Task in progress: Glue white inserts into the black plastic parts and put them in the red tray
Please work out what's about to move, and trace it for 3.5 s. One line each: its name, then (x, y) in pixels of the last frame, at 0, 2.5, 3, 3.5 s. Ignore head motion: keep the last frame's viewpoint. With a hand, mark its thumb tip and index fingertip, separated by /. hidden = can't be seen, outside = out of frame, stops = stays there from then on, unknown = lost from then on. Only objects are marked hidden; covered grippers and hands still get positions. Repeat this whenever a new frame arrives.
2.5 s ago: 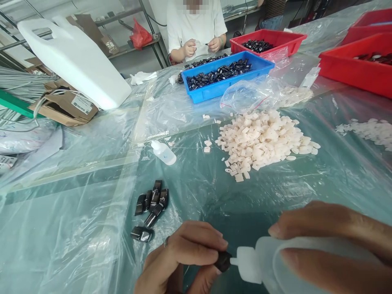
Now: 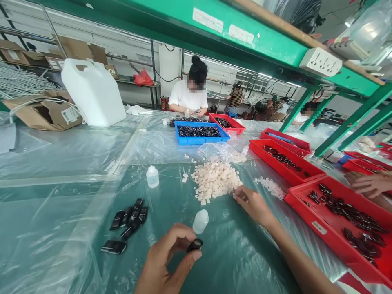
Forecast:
right hand: (230, 196)/(232, 196) (268, 192)/(268, 184) unknown

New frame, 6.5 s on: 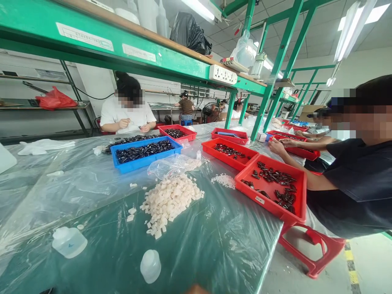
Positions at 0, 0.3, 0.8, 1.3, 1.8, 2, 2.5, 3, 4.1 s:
translucent glue bottle: (151, 266) (151, 266) (151, 266) (151, 266) (151, 275) (142, 277) (160, 239) (159, 245) (161, 250)
black plastic part: outside outside outside outside outside outside (119, 263) (122, 273) (105, 283)

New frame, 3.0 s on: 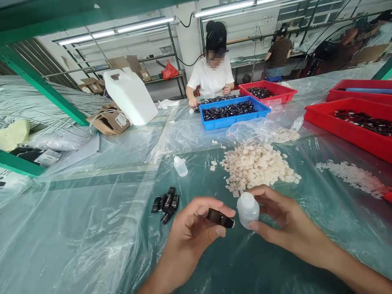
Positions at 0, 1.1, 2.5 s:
translucent glue bottle: (248, 210) (248, 214) (252, 219)
black plastic part: (220, 218) (203, 215) (216, 221)
left hand: (226, 221)/(226, 208) (212, 205)/(211, 217) (223, 227)/(232, 210)
right hand: (247, 219)/(243, 205) (243, 222)/(240, 205) (248, 227)/(242, 205)

